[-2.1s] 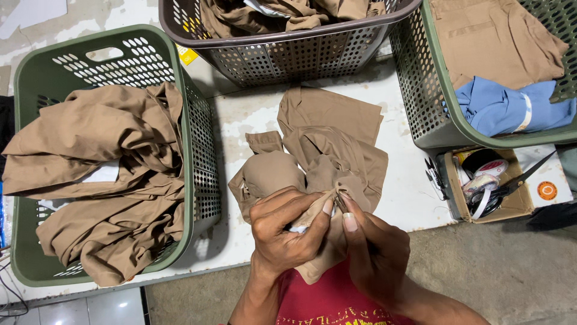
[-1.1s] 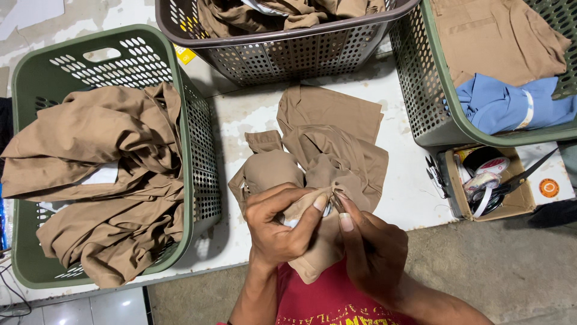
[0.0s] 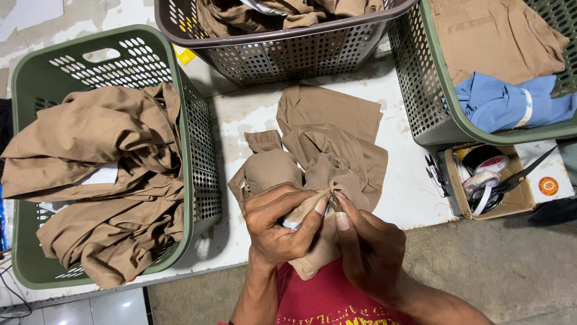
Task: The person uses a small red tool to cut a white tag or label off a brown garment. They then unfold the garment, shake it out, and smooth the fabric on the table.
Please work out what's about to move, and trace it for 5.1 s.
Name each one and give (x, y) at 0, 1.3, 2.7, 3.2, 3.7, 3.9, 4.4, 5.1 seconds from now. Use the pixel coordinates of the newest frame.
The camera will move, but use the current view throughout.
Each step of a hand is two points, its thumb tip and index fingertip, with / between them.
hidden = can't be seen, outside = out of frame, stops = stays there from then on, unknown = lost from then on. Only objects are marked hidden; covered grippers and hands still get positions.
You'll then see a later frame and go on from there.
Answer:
red thread snips: (334, 203) (345, 211) (389, 185) (370, 191) (374, 190) (375, 190) (372, 191) (359, 199)
left hand: (321, 198)/(318, 199) (316, 197)/(319, 191) (324, 191)/(328, 193) (331, 196)/(334, 198) (330, 197)/(331, 206) (330, 197)/(331, 206) (329, 198)/(330, 203) (324, 182)/(330, 183)
right hand: (346, 220)/(338, 196) (352, 220)/(347, 199) (365, 195)/(365, 177) (355, 207)/(341, 189) (362, 207)/(342, 190) (361, 211)/(342, 192) (357, 210)/(343, 194) (344, 196)/(331, 185)

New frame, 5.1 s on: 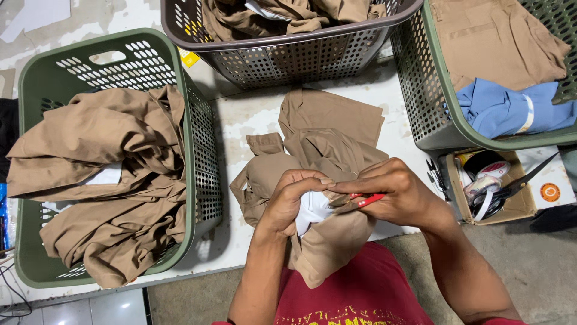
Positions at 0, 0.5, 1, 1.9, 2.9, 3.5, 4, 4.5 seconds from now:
brown trousers: (320, 172) (322, 174) (320, 179) (310, 190) (303, 197) (311, 194) (300, 189) (315, 185)
red thread snips: (361, 201) (375, 199) (374, 213) (374, 229) hidden (379, 177) (379, 183) (379, 189)
left hand: (326, 184)/(332, 185) (322, 185)/(326, 187) (325, 203)/(323, 196) (246, 215)/(268, 205) (224, 177)/(196, 160) (299, 224)/(284, 199) (367, 259)/(375, 260) (291, 183)/(297, 190)
right hand: (346, 198)/(333, 187) (344, 204)/(340, 197) (345, 207)/(390, 202) (367, 250)/(381, 243) (376, 155)/(401, 193) (345, 180)/(383, 192) (320, 201)/(346, 200) (331, 197)/(375, 207)

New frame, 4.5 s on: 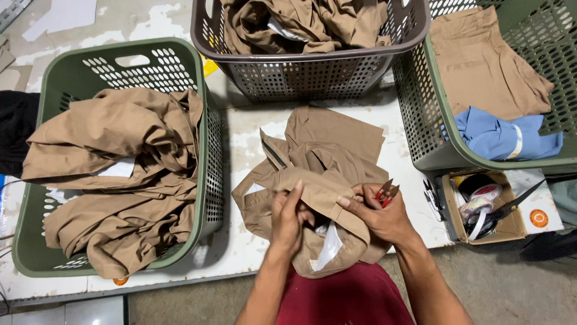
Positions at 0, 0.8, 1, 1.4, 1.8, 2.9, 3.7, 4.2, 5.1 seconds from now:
brown trousers: (323, 190) (319, 197) (318, 195) (319, 195) (319, 198) (314, 197) (309, 135) (319, 151) (275, 176)
red thread snips: (385, 194) (355, 234) (362, 237) (372, 237) (383, 226) (396, 194) (489, 137) (363, 91) (338, 160)
left hand: (300, 187)/(304, 195) (276, 182)/(288, 178) (274, 189)/(273, 180) (275, 183)/(277, 172) (264, 181)/(258, 166) (251, 182)/(253, 182) (182, 101)/(182, 65) (287, 181)/(285, 173) (187, 194)/(175, 184)
right hand: (340, 200)/(381, 211) (323, 253)/(359, 243) (336, 258)/(365, 250) (344, 258)/(379, 244) (348, 242)/(386, 237) (356, 186)/(384, 208) (404, 83)/(425, 127) (323, 83)/(345, 106) (311, 166)/(319, 166)

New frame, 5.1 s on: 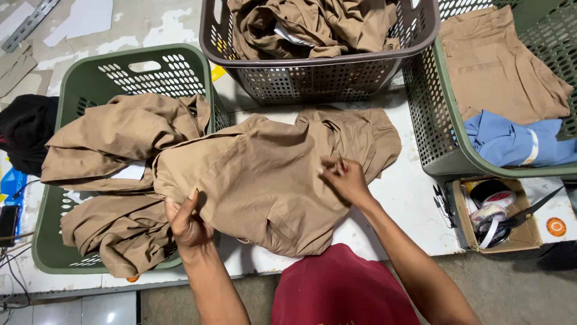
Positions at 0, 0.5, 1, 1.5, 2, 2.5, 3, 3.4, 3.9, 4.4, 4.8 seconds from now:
brown trousers: (279, 181) (277, 184) (279, 178) (277, 179) (274, 184) (263, 169) (282, 184) (297, 180) (300, 177) stops
red thread snips: (341, 166) (312, 158) (389, 200) (369, 209) (367, 222) stops
left hand: (193, 197)/(183, 187) (203, 202)/(188, 181) (213, 201)/(199, 182) (221, 190)/(206, 173) (228, 202)/(204, 179) (128, 148)/(111, 136) (181, 172)/(178, 164) (192, 179)/(204, 173) (188, 156)/(196, 176) (285, 168)/(269, 148) (294, 170)/(293, 183)
right hand: (316, 171)/(323, 171) (296, 160)/(304, 163) (381, 197)/(387, 210) (365, 215)/(374, 222) (313, 132)/(293, 120) (348, 194)/(358, 163) (377, 163)/(372, 167) (411, 129)/(408, 132) (407, 131)/(405, 134) (340, 149)/(338, 156) (339, 181)/(335, 176)

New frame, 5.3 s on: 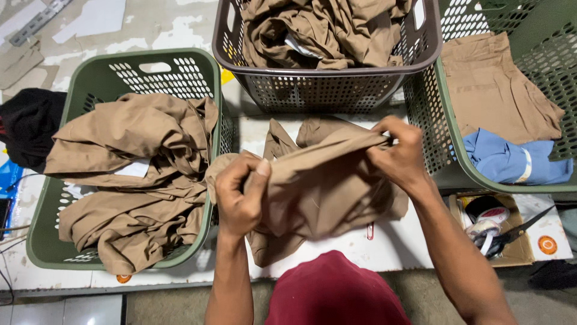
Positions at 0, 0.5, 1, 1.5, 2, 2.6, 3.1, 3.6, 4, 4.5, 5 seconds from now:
brown trousers: (316, 185) (313, 181) (316, 184) (317, 192) (313, 196) (317, 196) (312, 201) (312, 207) (329, 206) stops
left hand: (261, 160)/(268, 178) (218, 143)/(232, 157) (224, 172)/(233, 188) (284, 244)/(274, 236) (244, 214)/(247, 221) (174, 194)/(188, 196) (178, 210)/(194, 214) (186, 209)/(195, 219) (203, 191)/(202, 205) (191, 177)/(185, 206) (195, 186)/(200, 188)
right hand: (365, 137)/(371, 136) (341, 192)/(348, 174) (356, 177)/(371, 182) (325, 175)/(349, 152) (384, 136)/(379, 135) (367, 255)/(367, 261) (349, 203)/(351, 186) (386, 175)/(383, 165) (442, 190)/(441, 181) (430, 196)/(417, 180) (449, 172)/(444, 161)

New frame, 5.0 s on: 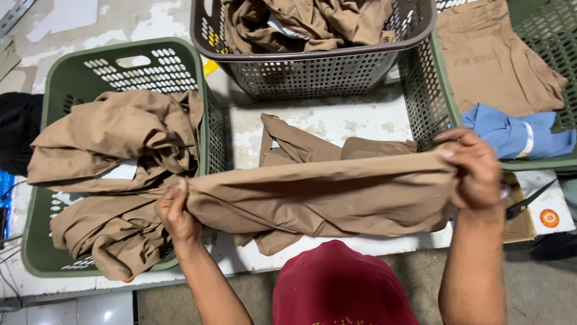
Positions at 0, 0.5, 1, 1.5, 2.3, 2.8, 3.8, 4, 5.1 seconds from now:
brown trousers: (320, 194) (328, 194) (330, 191) (314, 188) (310, 189) (310, 182) (306, 186) (306, 188) (303, 193)
left hand: (184, 184)/(189, 186) (204, 200)/(193, 217) (216, 180)/(214, 201) (327, 177)/(327, 178) (253, 166)/(262, 171) (267, 172)/(275, 178) (277, 176)/(284, 181) (276, 172)/(284, 177) (270, 184)/(281, 179)
right hand: (446, 153)/(439, 141) (459, 130)/(466, 121) (460, 127)/(466, 116) (336, 172)/(330, 155) (365, 168)/(367, 173) (323, 196)/(323, 191) (295, 191)/(296, 183) (312, 182)/(308, 182) (317, 199)/(314, 202)

